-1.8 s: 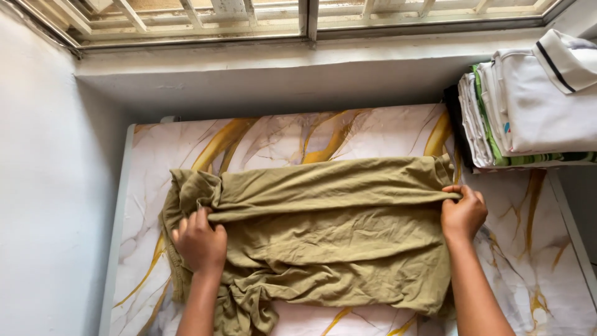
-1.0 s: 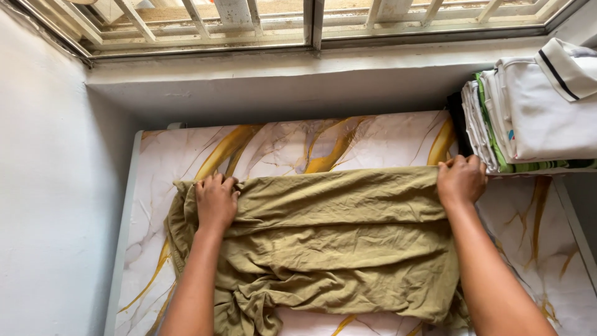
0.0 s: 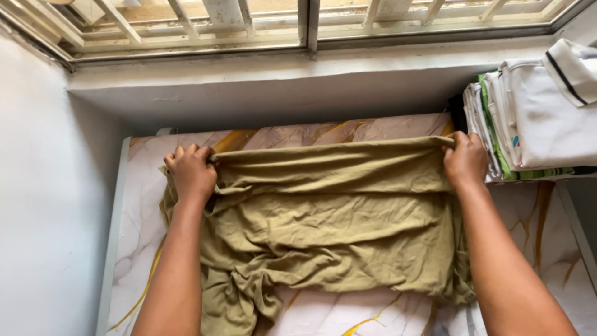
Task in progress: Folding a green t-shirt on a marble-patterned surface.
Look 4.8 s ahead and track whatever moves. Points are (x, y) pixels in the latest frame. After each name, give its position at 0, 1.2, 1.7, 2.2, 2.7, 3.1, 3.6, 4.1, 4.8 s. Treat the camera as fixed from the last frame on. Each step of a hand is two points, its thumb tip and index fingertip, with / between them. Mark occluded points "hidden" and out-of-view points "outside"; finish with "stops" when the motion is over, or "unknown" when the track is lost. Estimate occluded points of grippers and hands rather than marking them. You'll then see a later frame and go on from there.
olive green t-shirt: (317, 222) (318, 217) (314, 222) (316, 231) (315, 239) (320, 243) (316, 251) (322, 247) (323, 251)
left hand: (212, 164)/(213, 155) (266, 217)/(259, 202) (266, 294)/(268, 270) (221, 289)/(236, 274) (251, 309)/(269, 291) (257, 326)/(269, 316) outside/(285, 323) outside/(272, 333) (229, 286)/(235, 269)
right hand: (444, 147)/(449, 138) (460, 190)/(462, 183) (398, 299)/(394, 271) (482, 271)/(465, 259) (454, 282)/(458, 260) (481, 318)/(474, 309) (482, 304)/(474, 290) (485, 299)/(496, 299) (427, 272)/(434, 256)

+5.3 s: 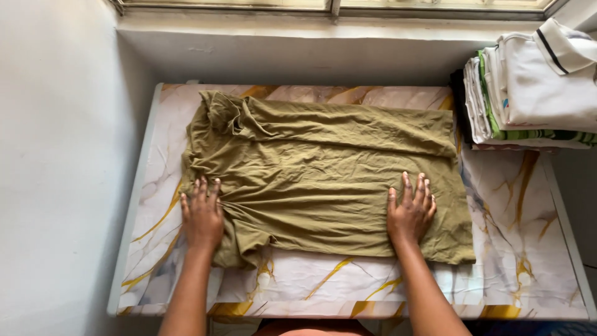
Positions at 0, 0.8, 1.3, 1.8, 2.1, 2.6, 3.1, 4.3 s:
olive green t-shirt: (324, 179) (326, 182) (319, 174) (320, 169) (315, 173) (314, 173) (314, 174) (321, 163)
left hand: (220, 202)/(216, 180) (276, 225)/(260, 192) (293, 224)/(278, 190) (253, 143)/(247, 138) (228, 125)/(219, 128) (229, 130)/(228, 130) (237, 150)/(235, 148) (281, 113)/(275, 104)
right hand: (392, 190)/(407, 173) (396, 192)/(414, 172) (427, 199)/(450, 183) (447, 156)/(444, 153) (451, 147)/(445, 149) (448, 135)/(454, 131) (447, 143)/(454, 129) (451, 87)/(450, 89)

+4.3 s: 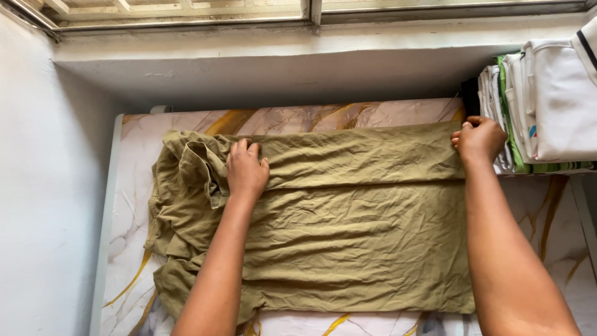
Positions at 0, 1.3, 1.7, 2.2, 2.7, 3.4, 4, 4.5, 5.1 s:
olive green t-shirt: (312, 217) (310, 237) (315, 238) (313, 245) (313, 242) (317, 218) (309, 202) (312, 196) (316, 199)
left hand: (264, 158)/(256, 147) (288, 266)/(274, 231) (320, 300)/(316, 264) outside/(320, 321) (275, 325)/(283, 313) (235, 277)/(244, 265) (242, 205)/(240, 201) (251, 195)/(243, 189) (330, 230)/(330, 207)
right hand: (467, 120)/(466, 121) (422, 240)/(449, 213) (366, 274)/(386, 242) outside/(347, 301) (442, 309)/(419, 294) (481, 251)/(481, 245) (464, 189)/(478, 191) (466, 188)/(482, 192) (380, 211)/(386, 194)

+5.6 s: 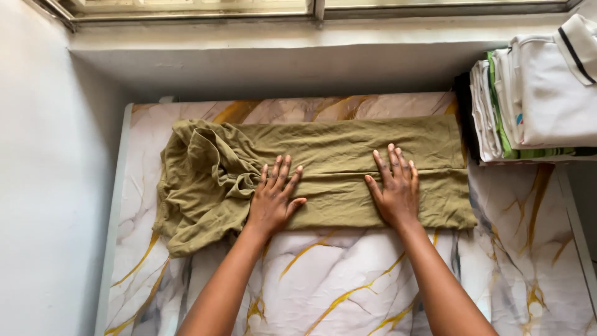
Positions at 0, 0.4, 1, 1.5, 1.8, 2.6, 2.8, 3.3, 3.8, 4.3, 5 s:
olive green t-shirt: (313, 177) (319, 208) (329, 249) (335, 245) (331, 242) (340, 247) (331, 246) (322, 250) (317, 251) (328, 246) (327, 244)
left hand: (306, 203)/(299, 170) (315, 233)/(309, 199) (328, 274)/(320, 237) (292, 232)/(278, 205) (276, 212)/(265, 188) (327, 259)/(309, 225) (325, 261)/(311, 233) (247, 227)/(246, 220) (204, 200)/(204, 196) (213, 152)/(203, 159) (178, 201)/(171, 176)
right hand: (367, 181)/(376, 155) (379, 214)/(389, 187) (395, 259)/(406, 231) (390, 230)/(405, 203) (406, 228)/(429, 204) (419, 229)/(440, 204) (343, 254)/(354, 223) (310, 234)/(322, 213) stops

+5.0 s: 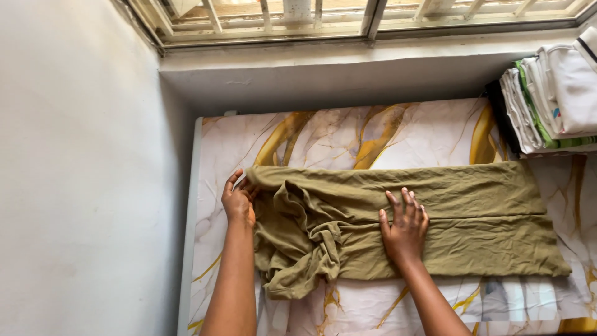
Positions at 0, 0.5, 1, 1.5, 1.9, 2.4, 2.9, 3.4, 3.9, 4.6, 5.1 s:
left hand: (249, 192)/(241, 170) (253, 158)/(259, 165) (269, 173)/(254, 170) (275, 198)/(271, 189) (266, 224)/(270, 213) (266, 214)/(278, 198) (289, 169)/(277, 160) (292, 184)/(279, 163) (280, 196)/(274, 181) (275, 200)/(268, 184) (257, 196)/(264, 185)
right hand: (382, 212)/(390, 192) (359, 179)/(364, 163) (349, 185)/(354, 177) (317, 216)/(328, 205) (341, 225)/(341, 218) (355, 214)/(346, 199) (340, 183)/(341, 168) (338, 178)/(343, 164) (344, 183)/(357, 181) (351, 193)/(360, 187) (351, 193)/(360, 188)

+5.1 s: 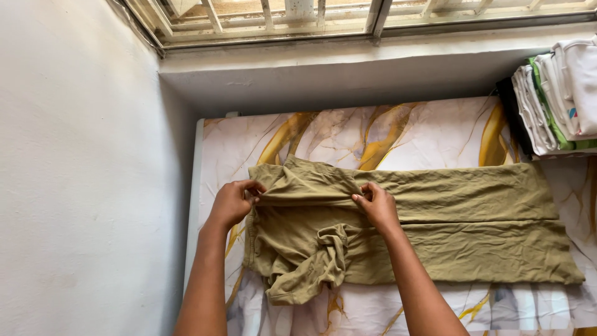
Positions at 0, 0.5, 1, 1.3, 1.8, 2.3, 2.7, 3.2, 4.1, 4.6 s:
left hand: (258, 202)/(264, 190) (254, 208)/(256, 202) (292, 170)/(286, 165) (288, 159)/(284, 151) (269, 170)/(274, 167) (287, 173)/(272, 160) (277, 165)/(274, 155) (260, 203)/(256, 197) (279, 285)/(282, 266) (269, 230)/(258, 229)
right hand: (354, 197)/(363, 191) (351, 197)/(361, 191) (345, 179)/(349, 176) (349, 171)/(351, 153) (350, 186)/(340, 180) (347, 174)/(358, 171) (352, 175)/(352, 171) (350, 203)/(361, 183) (349, 256)/(342, 236) (358, 234)/(362, 217)

